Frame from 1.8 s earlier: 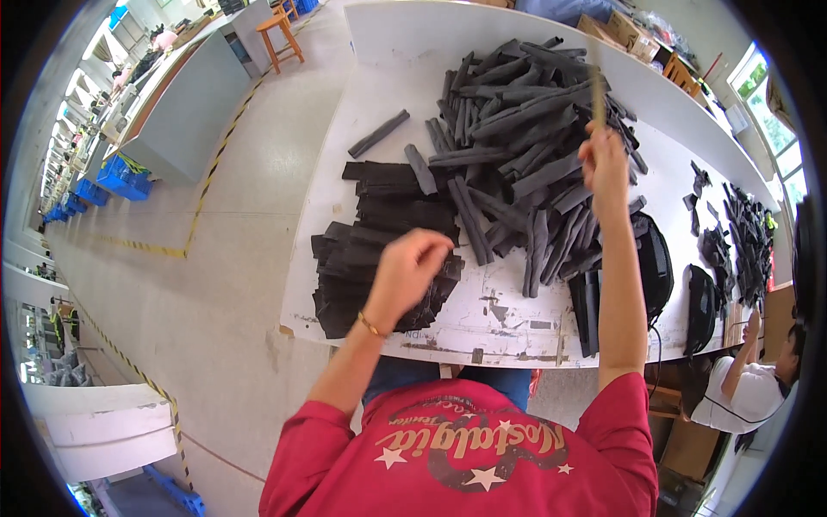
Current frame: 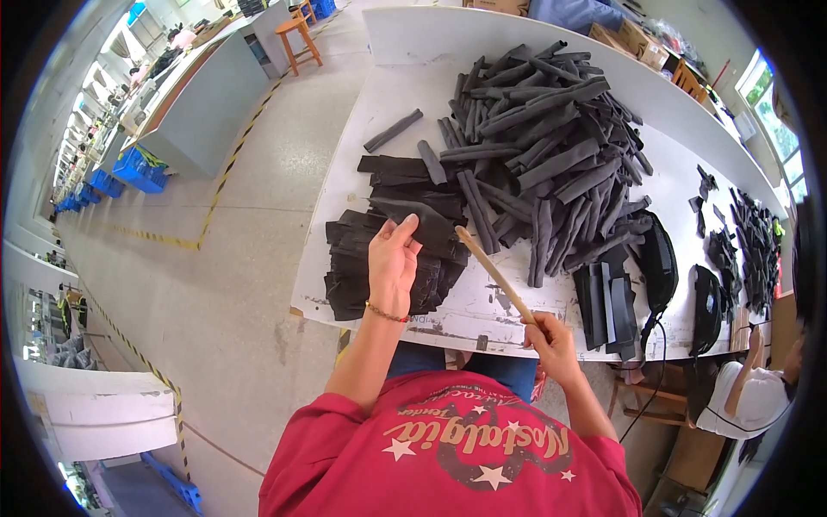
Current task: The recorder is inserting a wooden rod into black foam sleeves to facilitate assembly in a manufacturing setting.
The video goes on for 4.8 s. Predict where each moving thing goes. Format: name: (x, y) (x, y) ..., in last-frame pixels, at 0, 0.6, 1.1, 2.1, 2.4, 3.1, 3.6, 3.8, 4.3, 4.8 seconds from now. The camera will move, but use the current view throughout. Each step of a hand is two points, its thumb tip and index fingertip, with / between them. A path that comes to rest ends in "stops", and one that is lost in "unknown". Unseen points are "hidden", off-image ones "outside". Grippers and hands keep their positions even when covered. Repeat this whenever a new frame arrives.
wooden rod: (499, 279) (494, 285) (444, 265) (475, 337) (504, 307) (519, 145) (527, 131) (530, 170) (487, 185) (519, 169)
black foam sleeve: (416, 218) (416, 219) (438, 262) (427, 268) (439, 252) (508, 264) (505, 270) (497, 276) (488, 279) (510, 153)
left hand: (413, 217)/(405, 217) (420, 219)/(406, 213) (438, 247)/(454, 244) (385, 203)/(406, 211) (382, 202)/(400, 211) (505, 279)/(506, 300) (491, 251)/(494, 251) (490, 248)/(493, 246) (422, 205)/(432, 207) (437, 214)/(434, 207)
right hand: (530, 326)/(525, 321) (522, 328)/(520, 322) (484, 312)/(478, 291) (516, 387)/(513, 390) (530, 359)/(530, 363) (524, 227)/(526, 234) (529, 213)/(520, 231) (504, 252)/(508, 238) (496, 252)/(501, 253) (554, 222)/(550, 217)

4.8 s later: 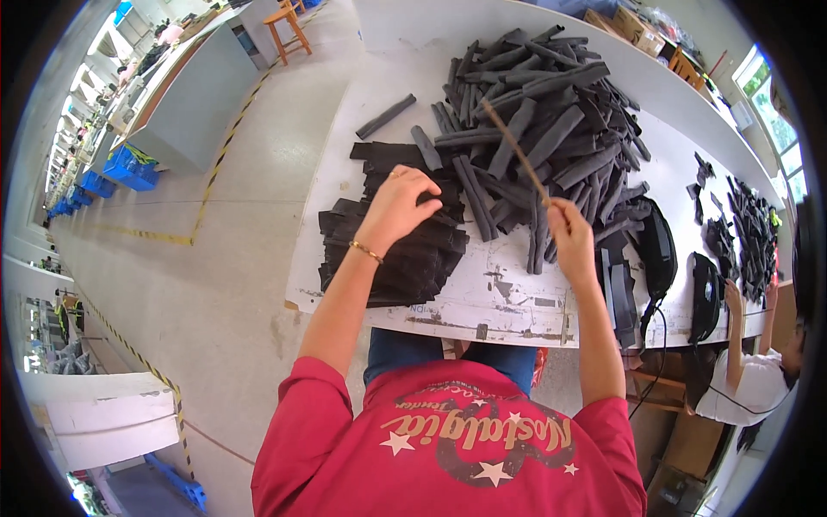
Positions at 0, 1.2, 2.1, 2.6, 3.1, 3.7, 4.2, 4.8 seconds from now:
wooden rod: (519, 155) (483, 287) (465, 287) (485, 280) (481, 291) (492, 288) (476, 294) (415, 267)
black foam sleeve: hidden hidden hidden (398, 283) (399, 282) (401, 281) (428, 285) (410, 270)
left hand: (436, 202)/(433, 194) (423, 302)/(420, 297) (393, 271)/(392, 260) (394, 276)/(393, 271) (392, 277)/(393, 271) (394, 278)/(394, 272) (431, 293)/(432, 288) (406, 255)/(419, 252)
right hand: (555, 209)/(551, 204) (532, 315)/(529, 307) (518, 315)/(515, 306) (539, 309)/(534, 301) (540, 309)/(538, 300) (554, 308)/(551, 298) (513, 309)/(504, 288) (449, 316)/(443, 302)

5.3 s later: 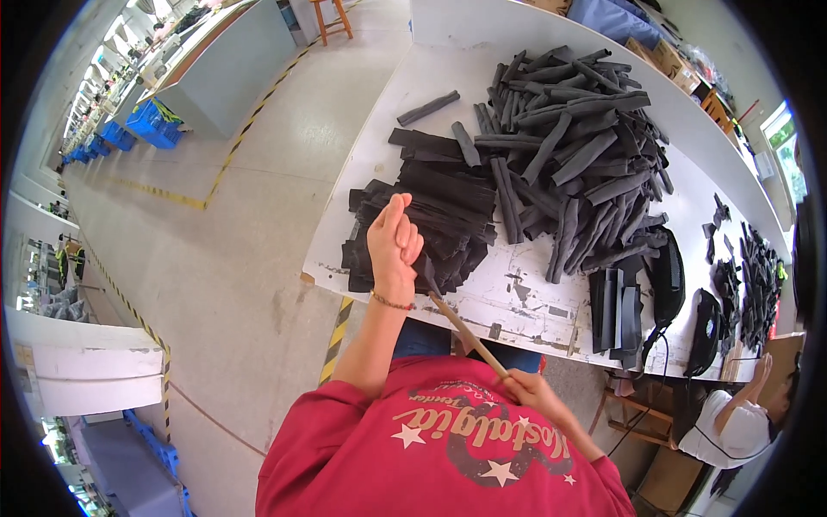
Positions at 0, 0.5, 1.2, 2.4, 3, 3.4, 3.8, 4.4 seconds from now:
wooden rod: (465, 332) (530, 198) (597, 121) (524, 182) (558, 177) (538, 240) (526, 245) (451, 240)
black foam sleeve: (424, 269) (472, 256) (547, 251) (509, 272) hidden hidden hidden hidden
black foam sleeve: hidden hidden hidden hidden (457, 198) (461, 196) (478, 215) (450, 240)
left hand: (400, 201)/(416, 204) (436, 205)/(446, 205) (494, 265)/(499, 266) (447, 191)/(459, 199) (467, 210)/(469, 204) (462, 206)/(460, 197) (488, 229)/(489, 220) (449, 214)/(457, 210)
right hand: (506, 379)/(498, 381) (491, 265)/(493, 261) (579, 206)/(574, 218) (531, 245)/(529, 249) (581, 235)/(577, 231) (586, 279)/(585, 268) (559, 273)/(558, 257) (476, 289)/(470, 292)

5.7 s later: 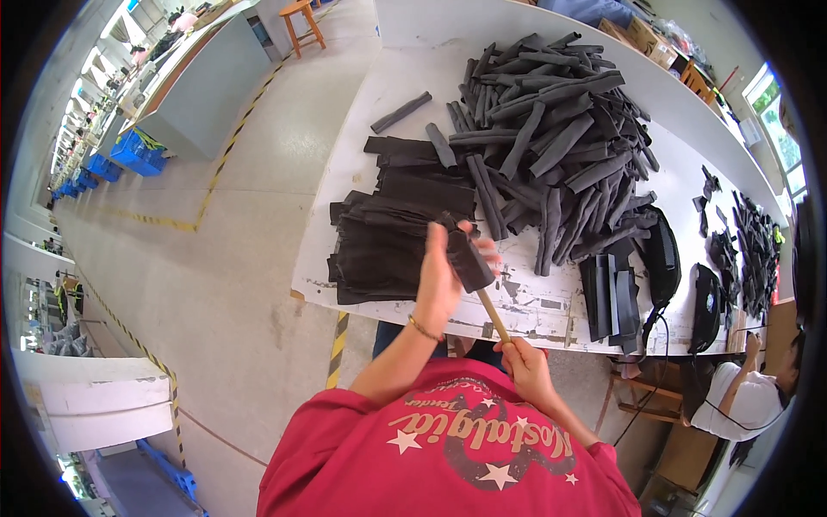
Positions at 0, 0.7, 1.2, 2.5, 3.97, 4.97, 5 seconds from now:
wooden rod: (485, 297) (486, 305) (480, 318) (472, 336) (501, 165) (558, 160) (551, 162)
black foam sleeve: (467, 257) (462, 251) (442, 257) (405, 265) (478, 246) (512, 268) (511, 270)
left hand: (431, 222)/(466, 226) (435, 222)/(471, 229) (414, 215)/(446, 223) (332, 198)/(349, 209) (469, 260)/(462, 266) (498, 231)/(502, 234) (499, 231)/(503, 234)
right hand: (505, 349)/(498, 354) (509, 356)/(499, 366) (509, 372)/(500, 381) (512, 386)/(507, 400) (491, 254)/(494, 240) (528, 241)/(526, 244) (526, 241)/(524, 245)

